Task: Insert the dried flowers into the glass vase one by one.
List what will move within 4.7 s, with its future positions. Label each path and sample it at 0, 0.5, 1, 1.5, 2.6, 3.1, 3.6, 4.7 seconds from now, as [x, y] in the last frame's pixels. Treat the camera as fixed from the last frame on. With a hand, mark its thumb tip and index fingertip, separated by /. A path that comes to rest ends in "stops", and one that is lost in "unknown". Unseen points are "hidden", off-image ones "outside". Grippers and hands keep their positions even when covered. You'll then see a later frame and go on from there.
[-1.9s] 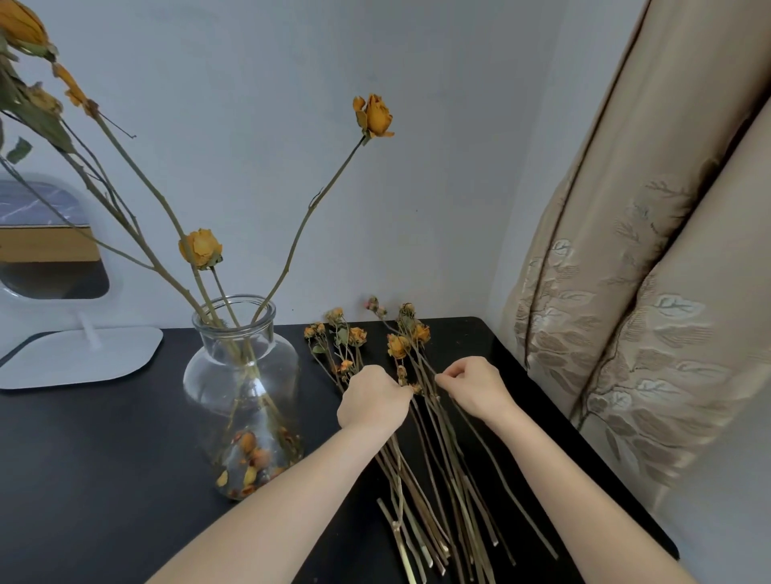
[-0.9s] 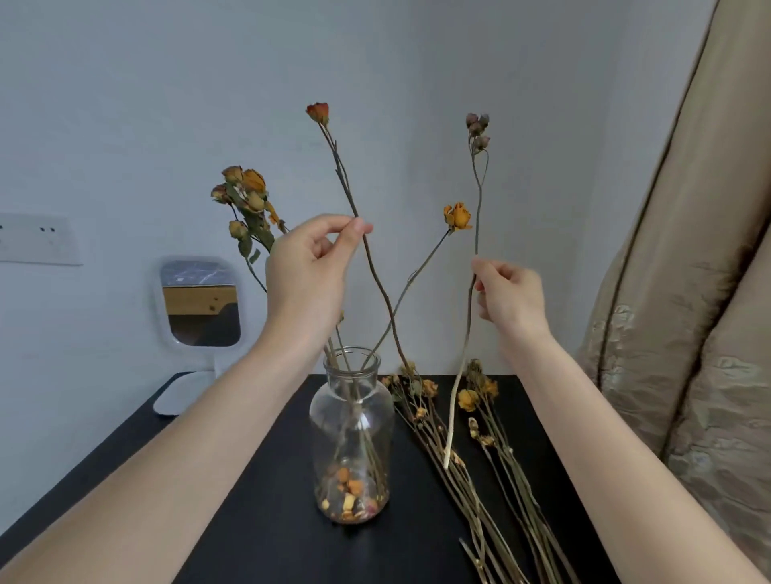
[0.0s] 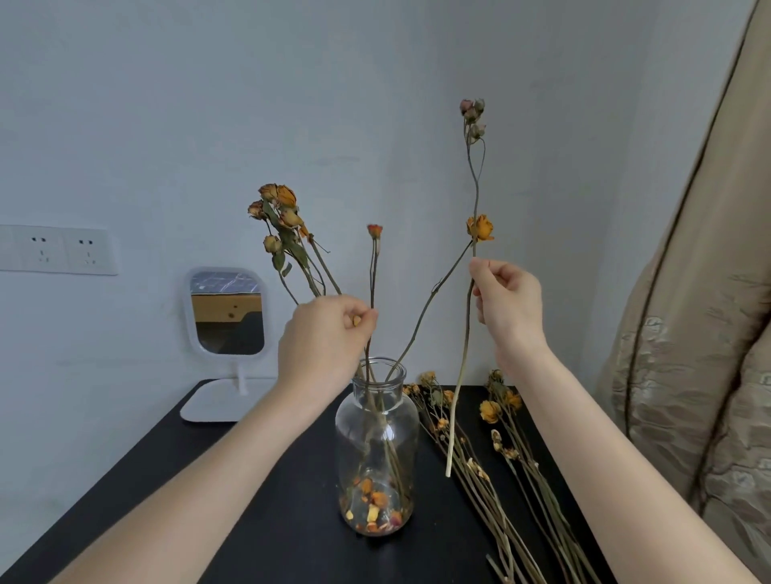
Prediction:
dried stem with one small red bud: [369, 337] [397, 372] stops
dried stem with pink buds: [472, 277] [480, 254] [482, 215] [432, 275] [409, 327] [430, 325] stops
left hand: [371, 300]/[373, 308] [375, 387]/[369, 381] [400, 407]/[383, 370] [407, 403]/[382, 370] [407, 403]/[380, 367] [454, 508]/[450, 489] [476, 475]/[456, 479] [469, 467]/[473, 486]
right hand: [475, 259]/[469, 278] [481, 246]/[470, 258] [483, 217]/[472, 229] [438, 275]/[431, 284] [416, 313]/[416, 322] [485, 378]/[481, 379] [508, 456]/[510, 461] [483, 464]/[495, 485]

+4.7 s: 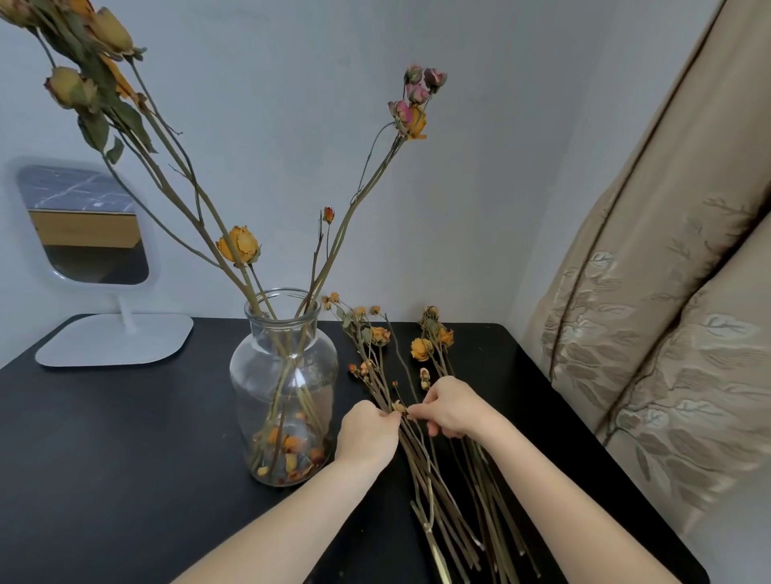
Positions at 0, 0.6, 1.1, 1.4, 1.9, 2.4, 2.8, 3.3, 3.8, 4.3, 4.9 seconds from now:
branched dried stem with small orange buds and leaf: [393, 409] [408, 349] [413, 304] [433, 280] [457, 169] outside [263, 31] [304, 252] [315, 246] [309, 247] [281, 228]
thin crooked dried stem with one orange bud: [420, 409] [455, 343] [464, 332] [461, 323] [468, 298] [427, 242] [432, 246] [439, 248] [440, 251] [437, 254] [452, 230]
left hand: [393, 408]/[395, 427] [416, 355]/[414, 376] [423, 324]/[423, 340] [433, 321]/[433, 337] [446, 229]/[449, 245] outside [266, 158]/[275, 163] [286, 230]/[286, 236] [333, 251]/[322, 246] [319, 261]/[315, 260] [264, 366]/[222, 323]
right hand: [408, 405]/[419, 425] [448, 333]/[446, 345] [455, 320]/[454, 336] [454, 311]/[452, 328] [462, 287]/[457, 300] [420, 235]/[413, 257] [426, 239]/[421, 261] [430, 245]/[424, 264] [432, 252]/[425, 271] [430, 255]/[422, 272] [442, 240]/[431, 261]

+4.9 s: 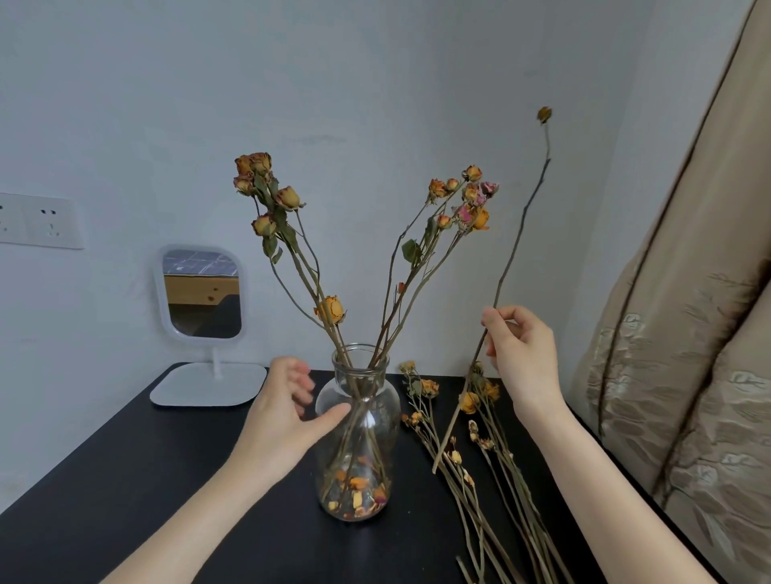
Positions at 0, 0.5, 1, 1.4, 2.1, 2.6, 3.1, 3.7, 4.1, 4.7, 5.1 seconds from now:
clear glass vase: [358, 436] [355, 433] [357, 430] [358, 429] [358, 432] [358, 433] [361, 434] [365, 438] [376, 441] [388, 436] [379, 428]
thin crooked dried stem with one orange bud: [496, 299] [524, 227] [543, 194] [448, 262] [409, 291] [399, 291] [417, 292] [423, 286] [418, 291] [403, 292] [403, 292]
left hand: [346, 406]/[316, 371] [383, 388]/[364, 356] [399, 380]/[363, 362] [387, 391]/[371, 353] [383, 392]/[366, 359] [385, 392]/[365, 357] [394, 392]/[367, 359] [395, 395]/[381, 364] [417, 390]/[377, 363] [419, 376]/[362, 365] [439, 486]/[435, 466]
right hand: [488, 307]/[479, 324] [497, 258]/[484, 271] [487, 243]/[475, 255] [411, 302]/[404, 314] [432, 289]/[426, 298] [395, 274]/[393, 280] [423, 282]/[410, 297] [432, 278]/[417, 282] [418, 282]/[404, 286] [442, 322]/[427, 321] [488, 413]/[479, 416]

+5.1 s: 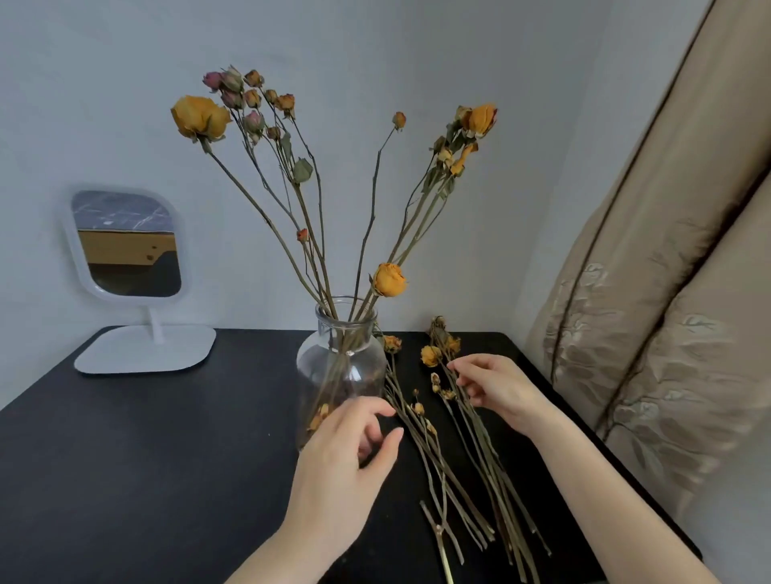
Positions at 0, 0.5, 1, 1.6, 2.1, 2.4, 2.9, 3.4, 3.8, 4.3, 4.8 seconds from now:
long dried stem with pale bud cluster: hidden hidden [489, 428] [489, 428] [490, 422] [483, 417] [480, 412] [472, 410] [472, 396] [470, 391] [386, 353]
dried stem with large yellow rose: [469, 430] [469, 430] [484, 418] [500, 394] [497, 399] [502, 398] [506, 386] [519, 376] [537, 347] [562, 317] [587, 221]
left hand: [404, 439]/[401, 420] [470, 416]/[468, 432] [469, 425]/[466, 441] [463, 418]/[455, 432] [486, 422]/[491, 436] [481, 407]/[480, 425] [482, 403]/[473, 416] [472, 394]/[463, 410] [471, 381]/[465, 399] [461, 385]/[445, 414] [388, 340]/[370, 387]
right hand: [452, 364]/[443, 367] [481, 394]/[482, 398] [465, 412]/[473, 423] [474, 386]/[474, 391] [476, 392]/[474, 400] [478, 389]/[476, 394] [486, 367]/[483, 369] [500, 357]/[498, 359] [521, 331]/[522, 333] [539, 291]/[536, 297] [553, 203]/[537, 208]

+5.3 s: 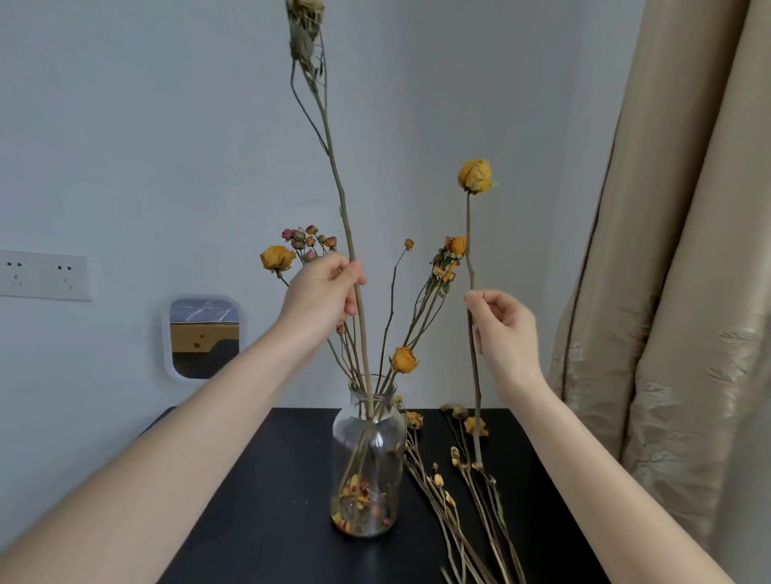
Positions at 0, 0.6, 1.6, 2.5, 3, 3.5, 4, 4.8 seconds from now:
long dried stem with pale bud cluster: [345, 217] [370, 275] [368, 347] [367, 337] stops
dried stem with large yellow rose: [471, 307] [456, 330] [451, 343] [445, 312] [433, 263] [408, 307] [382, 376] [365, 373]
left hand: [356, 257]/[366, 280] [372, 298]/[373, 317] [370, 341]/[371, 336] [353, 416]/[327, 402] [398, 418]/[379, 387] [405, 409]/[370, 396] [402, 409]/[369, 397] [398, 408]/[371, 391]
right hand: [472, 292]/[463, 303] [455, 316]/[448, 326] [449, 331]/[442, 342] [444, 309]/[437, 316] [427, 268]/[419, 279] [402, 308]/[395, 313] [374, 379]/[371, 382] [359, 353]/[353, 350]

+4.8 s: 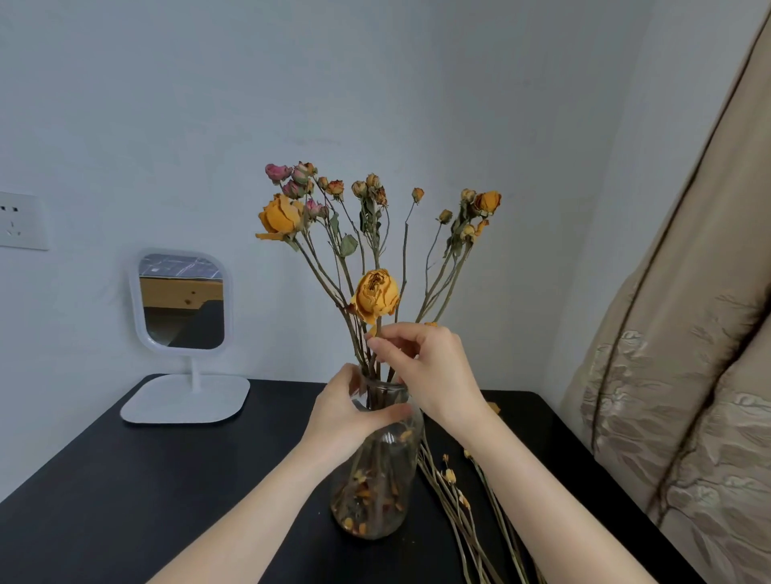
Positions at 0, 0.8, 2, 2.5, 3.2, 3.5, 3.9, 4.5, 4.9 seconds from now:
dried stem with two red-orange buds: hidden hidden [468, 545] [469, 547] [485, 471] [507, 430] [432, 309] [377, 261] [383, 341]
dried stem with one green bud: hidden hidden [494, 508] [513, 489] [525, 436] [536, 373] [518, 339] [535, 327] [528, 315]
left hand: [414, 403]/[380, 379] [359, 409]/[344, 388] [447, 484]/[430, 482] [442, 480]/[429, 489] [482, 436]/[487, 445] [505, 410]/[514, 412] [436, 297]/[445, 298] [379, 254]/[380, 248] [388, 327]/[387, 320]
right hand: [371, 337]/[362, 332] [399, 410]/[396, 384] [479, 486]/[487, 489] [492, 450]/[491, 454] [515, 401]/[513, 409] [535, 351]/[527, 357] [517, 320]/[507, 332] [533, 311]/[525, 329] [526, 300]/[518, 318]

